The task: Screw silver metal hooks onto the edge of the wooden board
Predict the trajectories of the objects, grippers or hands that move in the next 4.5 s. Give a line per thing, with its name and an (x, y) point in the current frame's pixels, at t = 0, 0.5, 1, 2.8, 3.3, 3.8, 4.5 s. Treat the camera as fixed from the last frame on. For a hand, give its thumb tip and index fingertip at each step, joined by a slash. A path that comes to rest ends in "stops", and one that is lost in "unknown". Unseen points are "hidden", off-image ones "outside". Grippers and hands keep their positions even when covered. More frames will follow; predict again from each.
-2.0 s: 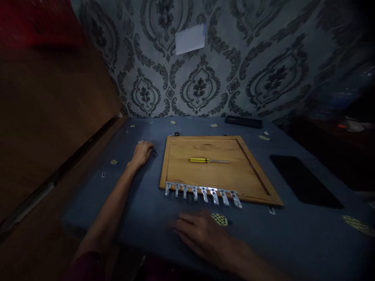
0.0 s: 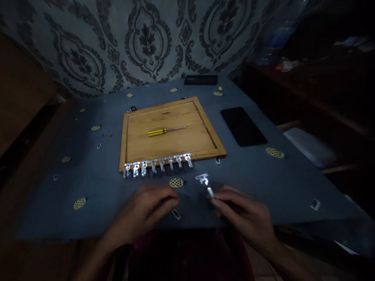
silver metal hook: (206, 183) (211, 177) (210, 177) hidden (202, 157) stops
left hand: (178, 200)/(178, 207) (200, 225)/(197, 226) (155, 178)/(145, 159) (164, 142)/(166, 140) (200, 173)/(195, 156) (200, 171)/(196, 157) (195, 167)/(189, 158)
right hand: (210, 197)/(207, 201) (212, 189)/(210, 192) (209, 189)/(211, 194) unknown

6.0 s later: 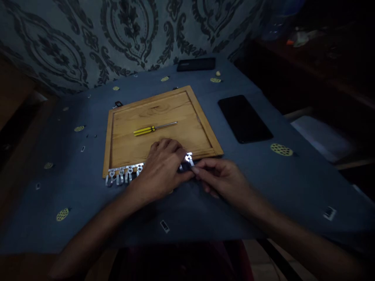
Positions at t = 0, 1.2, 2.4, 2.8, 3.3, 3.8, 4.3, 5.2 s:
left hand: (193, 170)/(187, 158) (191, 170)/(187, 158) (191, 170)/(188, 158) (191, 170)/(188, 159) (173, 147)/(176, 146) (188, 179)/(182, 157) stops
right hand: (186, 167)/(193, 177) (201, 167)/(189, 161) (200, 169)/(187, 164) (199, 169)/(187, 164) (200, 171)/(185, 166) (193, 169)/(187, 165) stops

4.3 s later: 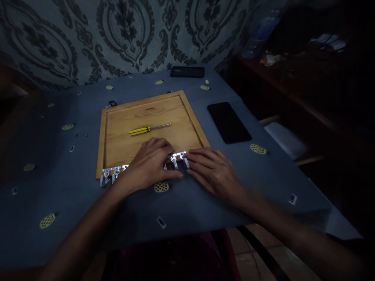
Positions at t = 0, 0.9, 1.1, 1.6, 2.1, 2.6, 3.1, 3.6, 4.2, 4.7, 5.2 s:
left hand: (184, 175)/(176, 156) (183, 175)/(176, 157) (183, 175)/(176, 157) (183, 174)/(177, 157) (182, 175)/(176, 158) (182, 176)/(176, 159) (181, 175)/(176, 159) (182, 175)/(176, 158) (181, 175)/(177, 158) (165, 143)/(165, 140) (73, 131)/(67, 129)

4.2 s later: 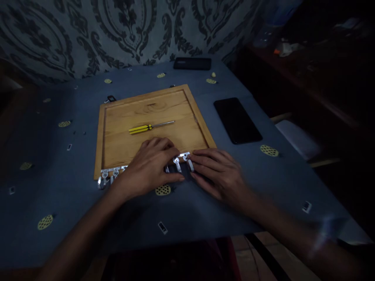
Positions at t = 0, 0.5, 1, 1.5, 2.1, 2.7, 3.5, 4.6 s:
small screw: (75, 133) hidden hidden hidden hidden hidden (185, 151) (185, 152)
left hand: (184, 178)/(180, 159) (168, 144)/(167, 140) (70, 129)/(64, 127) (75, 133)/(68, 131) (73, 133)/(63, 131) (60, 120)/(62, 118) (185, 151)/(182, 153) (183, 152)/(181, 154)

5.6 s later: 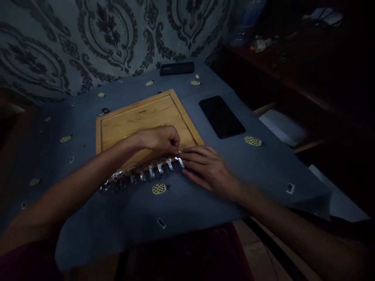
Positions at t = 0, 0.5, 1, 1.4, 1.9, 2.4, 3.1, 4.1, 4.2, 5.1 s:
yellow-handled screwdriver: (143, 132) (143, 132) (141, 132) (139, 130) (176, 134) (178, 138) (178, 139) (180, 135) stops
left hand: (177, 153)/(173, 155) (146, 126)/(147, 127) (130, 139)/(129, 139) (141, 120)/(129, 117) (180, 130)/(173, 127) (184, 135)/(179, 131) (184, 135)/(178, 132) (181, 137)/(188, 119) (178, 136)/(190, 117) (178, 135)/(188, 115)

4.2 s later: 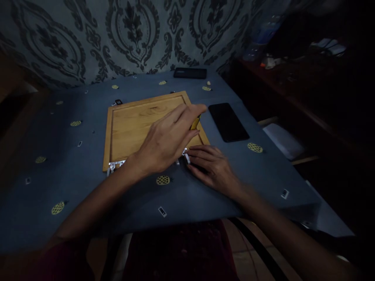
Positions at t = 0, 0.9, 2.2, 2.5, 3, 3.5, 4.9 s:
left hand: (195, 129)/(209, 113) (194, 128)/(207, 112) (193, 125)/(201, 109) (197, 125)/(201, 112) (194, 124)/(200, 110) (191, 125)/(199, 106) (192, 125)/(202, 113)

